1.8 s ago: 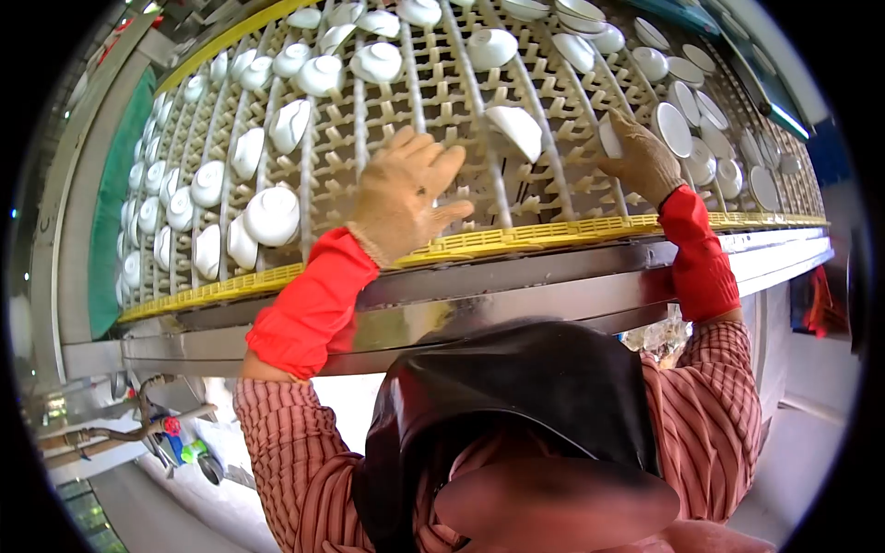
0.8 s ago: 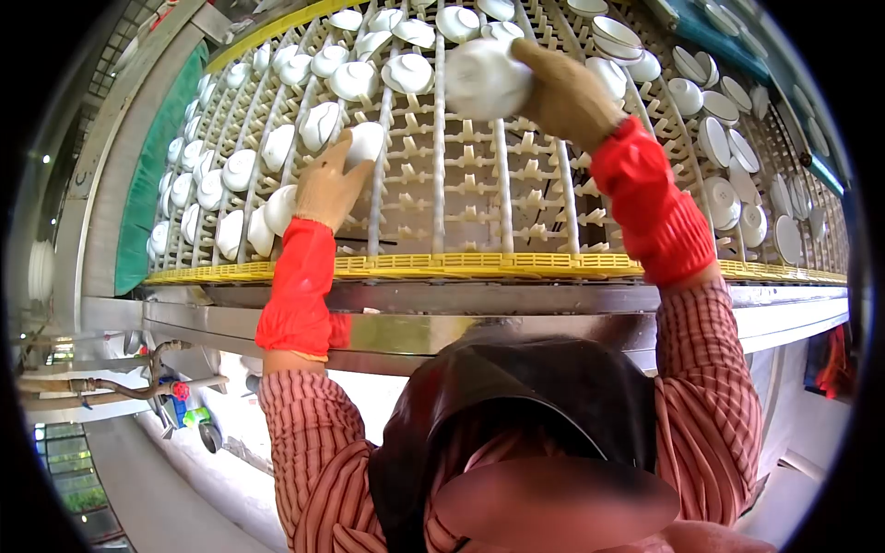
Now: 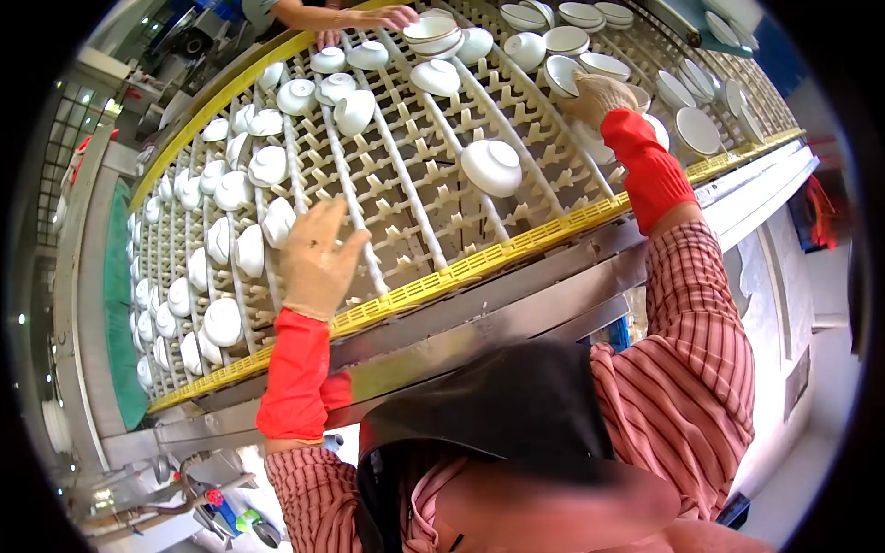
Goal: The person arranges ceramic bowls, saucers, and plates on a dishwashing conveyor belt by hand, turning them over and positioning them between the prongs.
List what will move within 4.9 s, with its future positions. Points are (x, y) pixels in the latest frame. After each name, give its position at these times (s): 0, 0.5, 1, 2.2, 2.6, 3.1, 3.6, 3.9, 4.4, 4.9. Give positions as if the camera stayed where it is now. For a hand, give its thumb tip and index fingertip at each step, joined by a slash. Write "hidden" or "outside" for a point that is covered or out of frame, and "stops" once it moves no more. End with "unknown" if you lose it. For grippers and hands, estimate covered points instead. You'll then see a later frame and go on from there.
shallow white dish: (584, 100) (453, 176) (399, 192) (282, 208) (261, 235) (261, 235) hidden hidden hidden hidden
white ceramic bowl: hidden (628, 100) (536, 80) (320, 178) (324, 175) stops
white ceramic bowl: hidden hidden (568, 41) (389, 113) (379, 172) (391, 163) (389, 160) (385, 167) stops
white ceramic bowl: hidden hidden hidden (576, 37) (569, 37) (441, 78) (415, 110) stops
deep white bowl: hidden hidden hidden hidden hidden hidden hidden (635, 76) (549, 109) (549, 109)
white ceramic bowl: hidden hidden hidden hidden hidden hidden (707, 83) (707, 83) (685, 72) (655, 59)
left hand: (358, 236)/(342, 205) (449, 243)/(423, 178) (413, 220)/(403, 209) (285, 228)/(265, 211) (334, 196)/(304, 188) (432, 177)/(382, 142) (427, 177)/(376, 150) (522, 169)/(500, 143) (529, 158)/(513, 126) (598, 156)/(588, 129)
right hand: (565, 105)/(581, 86) (510, 119)/(512, 94) (535, 89)/(520, 65) (440, 89)/(426, 72) (551, 60)/(561, 46) (471, 52)/(465, 50) (658, 97)/(668, 92) (637, 75)/(626, 54) (659, 62)/(668, 50) (633, 60)/(614, 31)

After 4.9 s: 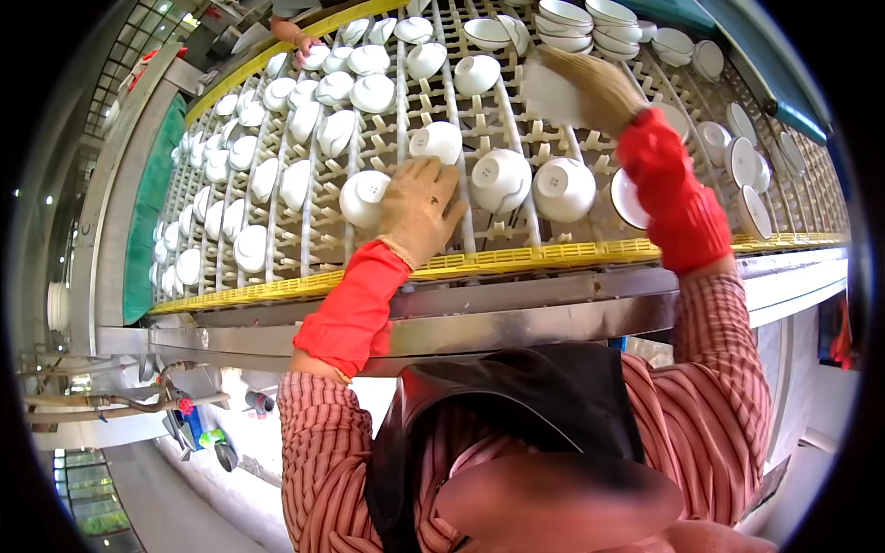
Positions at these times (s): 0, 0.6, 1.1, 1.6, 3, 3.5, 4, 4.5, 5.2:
white bowl with gray streak: (669, 123) (655, 119) (495, 104) (490, 112) (490, 112) (490, 112) (490, 112) (511, 124) (527, 118)
brown-rimmed white bowl: (631, 198) (631, 198) (641, 198) (593, 209) hidden (311, 254) stops
shallow white dish: hidden (382, 110) (382, 110) (382, 110) hidden (385, 133) stops
deep white bowl: hidden hidden hidden hidden (611, 23) (613, 29) (548, 76) (545, 93) (545, 93)
white bowl with gray streak: hidden hidden hidden hidden hidden hidden hidden (629, 84) (622, 130)
left hand: (462, 204)/(452, 175) (555, 232)/(559, 176) (627, 235)/(632, 211) (595, 211)/(609, 200) (410, 105)/(397, 84) (412, 102)/(387, 102) (511, 119)/(494, 81) (521, 159)/(517, 123) (584, 139)/(589, 122)
right hand: (562, 90)/(536, 54) (633, 137)/(648, 120) (564, 76)/(562, 62) (540, 28)/(554, 6) (593, 46)/(598, 23) (596, 51)/(613, 54) (584, 78)/(580, 56) (626, 107)/(636, 76) (638, 116)/(615, 71)

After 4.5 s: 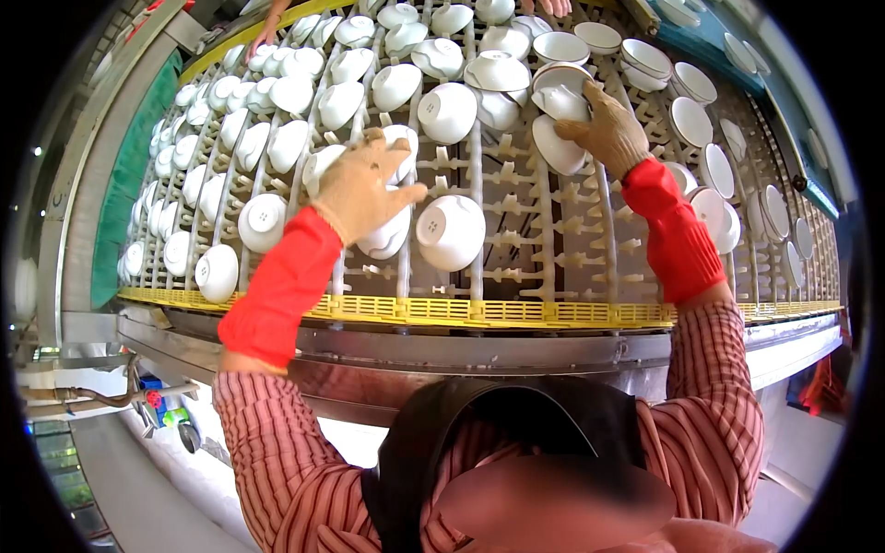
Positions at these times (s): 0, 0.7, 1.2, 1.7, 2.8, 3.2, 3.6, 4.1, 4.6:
brown-rimmed white bowl: (217, 272) (217, 272) (217, 272) (217, 272) (217, 272) (217, 272) (208, 269) (212, 249) (215, 267)
white bowl with gray streak: (563, 100) (533, 158) (520, 150) stops
brown-rimmed white bowl: hidden (568, 78) (563, 84) (635, 123) (564, 137) stops
shallow white bowl: hidden hidden hidden (402, 153) (346, 113) (311, 243) (304, 246) (304, 246) hidden
deep white bowl: hidden hidden hidden hidden (712, 168) (704, 158) (532, 231) (588, 242) (588, 242)
deep white bowl: hidden hidden hidden hidden (717, 234) (717, 234) (717, 234) (718, 208) (656, 199)
left hand: (409, 188)/(406, 147) (475, 169)/(483, 149) (517, 97)/(519, 63) (427, 84)/(420, 56) (330, 118)/(319, 97) (341, 270)/(297, 225) (259, 268)/(228, 261) (236, 262)/(222, 270) (323, 220)/(299, 216)
right hand: (558, 127)/(582, 90) (570, 140)/(538, 83) (572, 70)/(571, 66) (658, 115)/(638, 83) (705, 188)/(708, 159) (703, 147)/(701, 143) (629, 211)/(617, 170) (694, 231)/(701, 203) (686, 217)/(682, 193)

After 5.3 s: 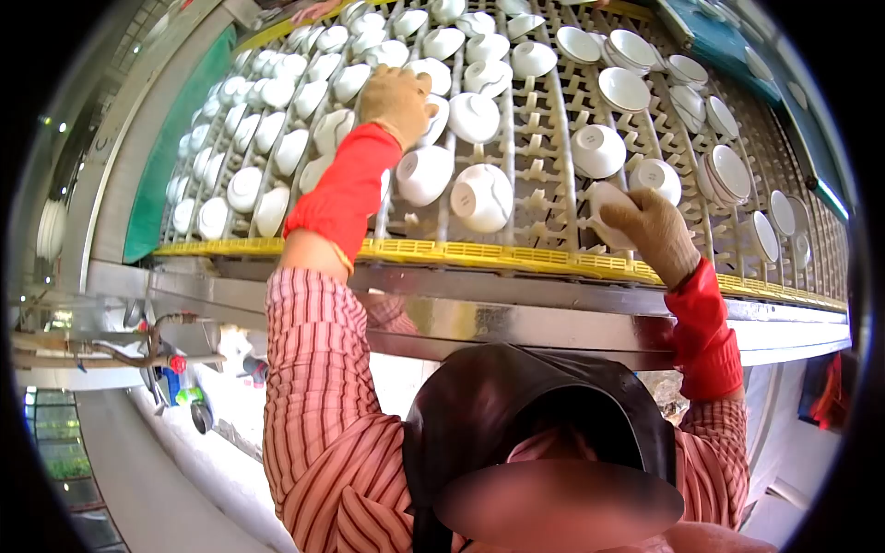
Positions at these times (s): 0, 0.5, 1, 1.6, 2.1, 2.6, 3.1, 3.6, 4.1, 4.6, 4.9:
brown-rimmed white bowl: (613, 216) (545, 154) (545, 154) (545, 154) (545, 154) (545, 154) (545, 154) hidden hidden hidden hidden
brown-rimmed white bowl: (729, 173) (729, 173) (731, 172) (733, 173) (735, 181) (713, 187) (600, 105) hidden hidden hidden hidden
brown-rimmed white bowl: hidden hidden hidden hidden hidden hidden hidden (733, 175) (733, 175) (721, 168) (685, 148)
white bowl with gray streak: hidden hidden hidden hidden hidden hidden hidden (726, 199) (720, 117) (633, 130) (633, 130)
white bowl with gray streak: hidden hidden hidden hidden hidden hidden (722, 122) (722, 122) (719, 120) (715, 118) (746, 166)
left hand: (434, 108)/(423, 88) (437, 85)/(448, 67) (364, 114)/(361, 82) (454, 144)/(446, 116) (630, 115)/(613, 102) (513, 60)/(500, 57) (555, 113)/(539, 95) (662, 89)/(636, 71) (721, 204)/(720, 185) (721, 197)/(719, 184) (709, 146)/(699, 133)
right hand: (606, 217)/(612, 204) (645, 139)/(665, 104) (714, 176)/(722, 183) (716, 196)/(728, 191) (717, 207)/(727, 205) (715, 189)/(714, 181) (698, 162)/(709, 144) (722, 222)/(732, 201) (737, 139)/(738, 117) (711, 136)/(715, 134) (746, 158)/(742, 158)

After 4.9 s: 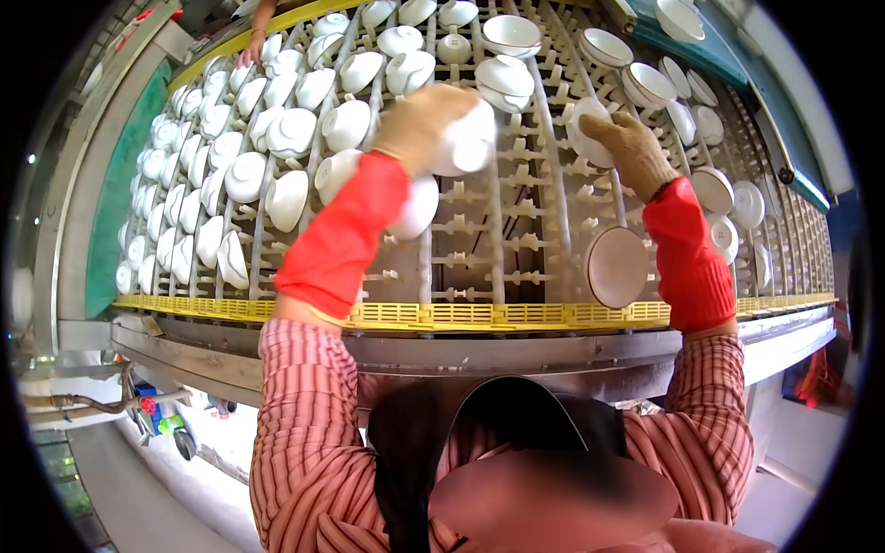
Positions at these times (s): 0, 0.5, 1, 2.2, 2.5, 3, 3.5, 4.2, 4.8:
brown-rimmed white bowl: (463, 135) (342, 178) (286, 199) hidden hidden hidden hidden hidden hidden
white bowl with gray streak: (592, 131) (508, 169) (508, 169) (508, 169) (508, 169) (508, 169) (508, 169) (508, 169) hidden
brown-rimmed white bowl: (615, 267) (615, 267) (615, 267) (622, 257) (507, 251) (406, 215) (436, 226) stops
white bowl with gray streak: hidden hidden hidden hidden (717, 236) (723, 240) (619, 195) stops
deep white bowl: hidden hidden hidden hidden hidden hidden (770, 233) (752, 205) (748, 184)
left hand: (478, 123)/(473, 109) (338, 207)/(319, 188) (253, 239)/(226, 223) (602, 302)/(599, 281) (518, 230)/(524, 219) (520, 236)/(513, 210) (559, 242)/(558, 210) (715, 194)/(725, 182) (577, 137)/(578, 114)
right hand: (577, 119)/(586, 121) (631, 191)/(651, 150) (647, 197)/(662, 202) (699, 240)/(719, 221) (713, 234)/(729, 216) (723, 250)/(733, 212) (715, 174)/(716, 166) (745, 192)/(752, 182) (742, 174)/(745, 151)

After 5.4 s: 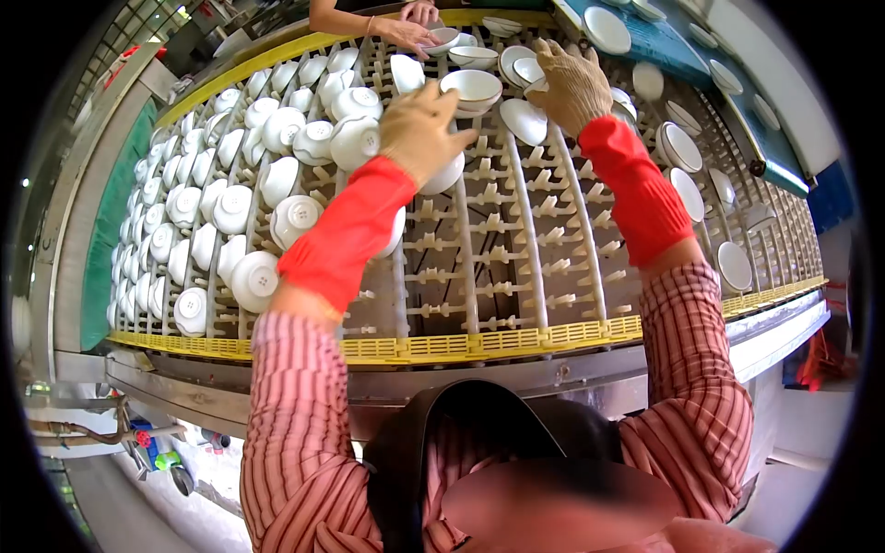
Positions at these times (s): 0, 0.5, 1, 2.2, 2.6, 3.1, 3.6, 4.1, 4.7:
small white bowl: (523, 120) (503, 141) (355, 301) stops
brown-rimmed white bowl: hidden (584, 107) (603, 116) (570, 188) (575, 194) (494, 97) (527, 120) stops
white ceramic bowl: hidden hidden hidden hidden hidden hidden (683, 149) (656, 167) (649, 217)
left hand: (468, 135)/(453, 95) (498, 169)/(499, 157) (323, 262)/(312, 263) (431, 133)/(399, 101) (473, 110)/(464, 101) (481, 149)/(476, 137) (603, 208)/(605, 162) (598, 159)/(574, 141) (590, 165)/(565, 157)
right hand: (535, 90)/(543, 48) (549, 140)/(561, 134) (573, 145)/(600, 133) (571, 249)/(566, 190) (587, 230)/(586, 213) (550, 128)/(545, 98) (665, 166)/(672, 166) (684, 160)/(680, 150) (684, 184)/(675, 185)

